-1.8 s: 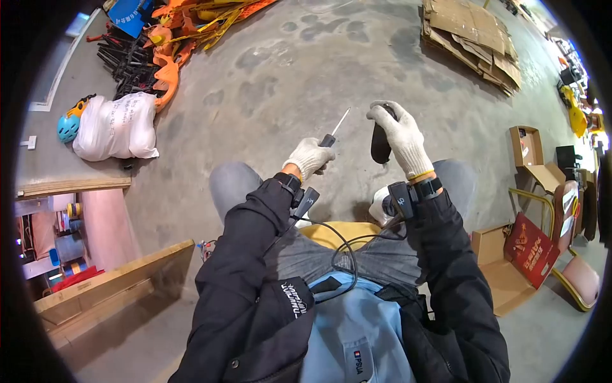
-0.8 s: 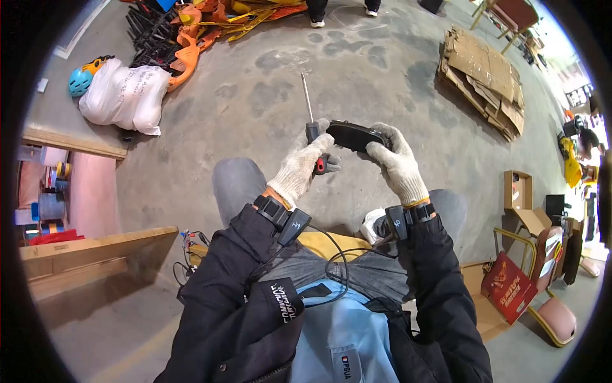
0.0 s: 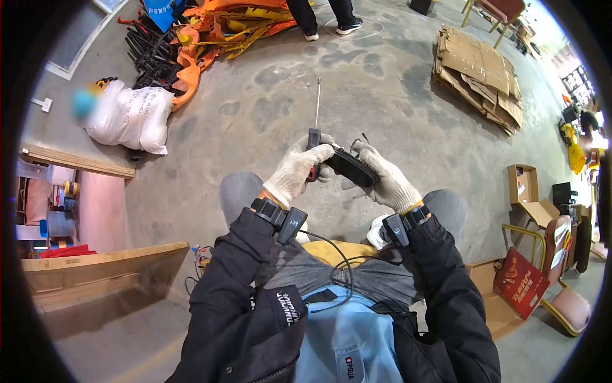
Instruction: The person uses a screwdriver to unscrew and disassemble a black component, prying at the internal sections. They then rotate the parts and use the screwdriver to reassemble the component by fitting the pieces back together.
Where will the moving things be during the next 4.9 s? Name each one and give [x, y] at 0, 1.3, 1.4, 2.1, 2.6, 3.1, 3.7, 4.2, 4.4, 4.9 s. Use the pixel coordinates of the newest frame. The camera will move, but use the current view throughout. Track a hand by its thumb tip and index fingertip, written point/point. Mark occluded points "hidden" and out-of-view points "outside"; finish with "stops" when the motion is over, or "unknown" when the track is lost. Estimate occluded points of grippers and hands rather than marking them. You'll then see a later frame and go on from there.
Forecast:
screwdriver with black and red handle: [315, 136] [338, 172] [339, 172] [344, 172] [342, 172] [343, 173] [342, 172] [342, 172] [345, 172] [338, 178]
black oval component with short wire: [350, 167] [386, 144] [387, 144] [384, 146] stops
left hand: [328, 146]/[330, 142] [327, 196]/[330, 164] [328, 195]/[331, 164] [331, 194]/[336, 163] [330, 193]/[336, 164] [330, 194]/[335, 163] [328, 195]/[335, 163] [322, 191]/[339, 163] [325, 191]/[342, 165] [323, 190]/[331, 175]
right hand: [368, 148]/[351, 147] [399, 130]/[383, 120] [399, 130]/[384, 121] [395, 133]/[382, 124] [394, 134]/[380, 126] [394, 133]/[379, 126] [393, 135]/[379, 126] stops

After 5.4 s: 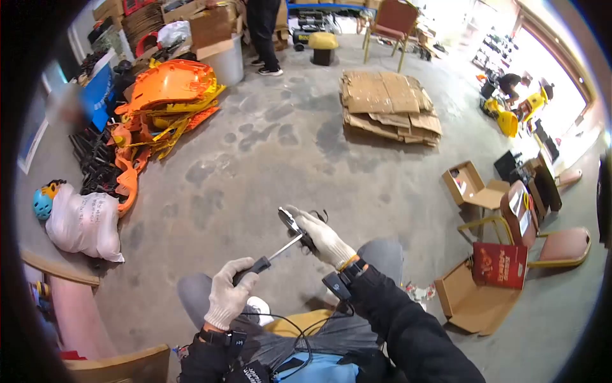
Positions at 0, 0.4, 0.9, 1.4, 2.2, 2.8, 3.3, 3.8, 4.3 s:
left hand: [252, 277]/[249, 265] [249, 282]/[248, 267] [242, 271]/[241, 262] [242, 273]/[234, 256] [239, 267]/[233, 253] [240, 270]/[239, 263] [240, 266]/[235, 255] [234, 263]/[240, 262] [238, 268]/[239, 260]

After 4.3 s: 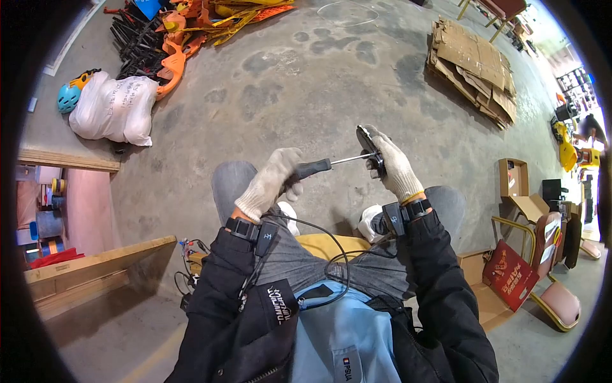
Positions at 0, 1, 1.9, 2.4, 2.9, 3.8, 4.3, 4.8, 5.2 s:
screwdriver with black and red handle: [322, 166] [324, 168] [314, 171] [315, 174] [306, 162] [303, 162] [304, 163] [306, 166] [295, 155]
black oval component with short wire: [371, 151] [371, 151] [380, 138] [376, 140] [380, 141] [385, 137] [385, 143] [374, 145] [390, 138]
left hand: [300, 165]/[299, 157] [301, 166]/[303, 164] [302, 180]/[309, 171] [302, 183]/[308, 173] [296, 173]/[300, 165] [292, 171]/[295, 163] [289, 173]/[294, 161] [290, 176]/[296, 161] [280, 164]/[284, 154]
right hand: [376, 138]/[368, 131] [377, 138]/[368, 129] [375, 142]/[377, 123] [370, 147]/[369, 129] [369, 150]/[374, 134] [373, 146]/[384, 131] [396, 127]/[379, 133] [383, 129]/[365, 131] [403, 123]/[385, 125]

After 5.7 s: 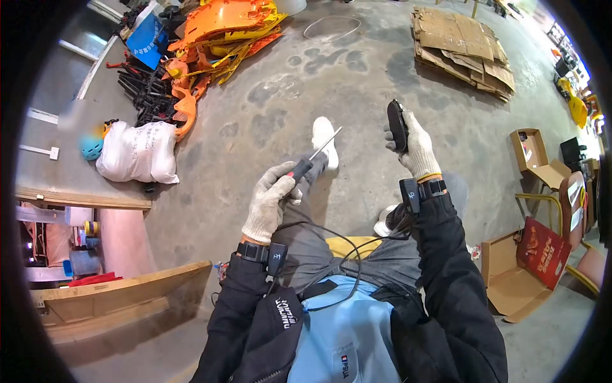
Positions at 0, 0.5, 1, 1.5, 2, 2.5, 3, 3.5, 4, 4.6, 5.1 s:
black oval component with short wire: [398, 125] [397, 130] [392, 130] [366, 139] [355, 148] [357, 148] [358, 149] [357, 148] [361, 150] stops
left hand: [288, 177]/[292, 166] [296, 177]/[300, 168] [279, 184]/[282, 170] [290, 192]/[290, 175] [297, 192]/[292, 172] [302, 191]/[297, 169] [300, 191]/[302, 169] [302, 190]/[302, 169] [298, 186]/[295, 170] [300, 178]/[299, 166] [295, 172]/[287, 155]
right hand: [407, 109]/[393, 114] [405, 115]/[393, 119] [399, 116]/[387, 119] [373, 121]/[356, 129] [360, 129]/[345, 129] [361, 131]/[347, 132] [360, 132]/[347, 134] [358, 132]/[348, 129] [360, 136]/[352, 131] stops

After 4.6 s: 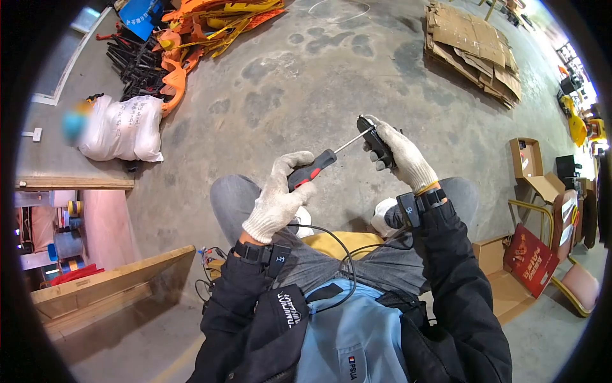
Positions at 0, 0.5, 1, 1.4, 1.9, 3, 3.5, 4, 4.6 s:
screwdriver with black and red handle: [326, 158] [325, 157] [320, 158] [322, 160] [324, 162] [323, 163] [324, 167] [325, 168] [320, 170]
left hand: [308, 173]/[306, 158] [303, 167]/[294, 144] [300, 168]/[290, 149] [294, 161]/[297, 158] [300, 167]/[301, 160] [304, 174]/[303, 164] [313, 184]/[305, 167] [306, 176]/[306, 168] [297, 175]/[306, 175]

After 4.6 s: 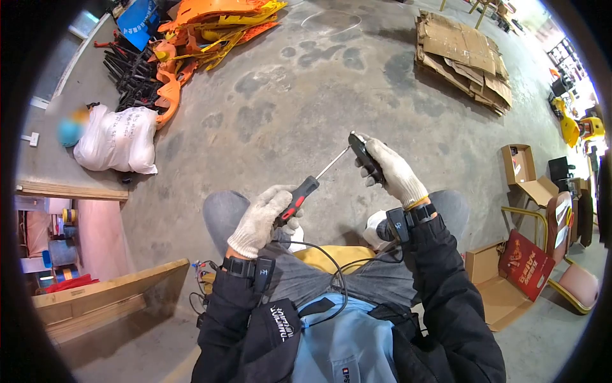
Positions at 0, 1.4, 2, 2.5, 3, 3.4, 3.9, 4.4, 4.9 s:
screwdriver with black and red handle: [309, 186] [305, 185] [302, 185] [309, 187] [321, 189] [321, 183] [322, 177] [322, 176] [320, 172]
black oval component with short wire: [367, 158] [375, 144] [384, 144] [386, 147] [379, 156] [375, 162] stops
left hand: [286, 192]/[296, 192] [286, 194]/[292, 191] [284, 194]/[289, 191] [290, 201]/[297, 191] [300, 207]/[306, 191] [303, 200]/[306, 183] [306, 202]/[305, 175] [306, 204]/[305, 176] [293, 203]/[304, 177]
right hand: [369, 144]/[360, 137] [368, 159]/[375, 135] [384, 130]/[382, 128] [405, 125]/[380, 119] [400, 126]/[369, 125] [392, 128]/[359, 135] [385, 131]/[355, 139] [383, 133]/[356, 140] [381, 135]/[355, 142]

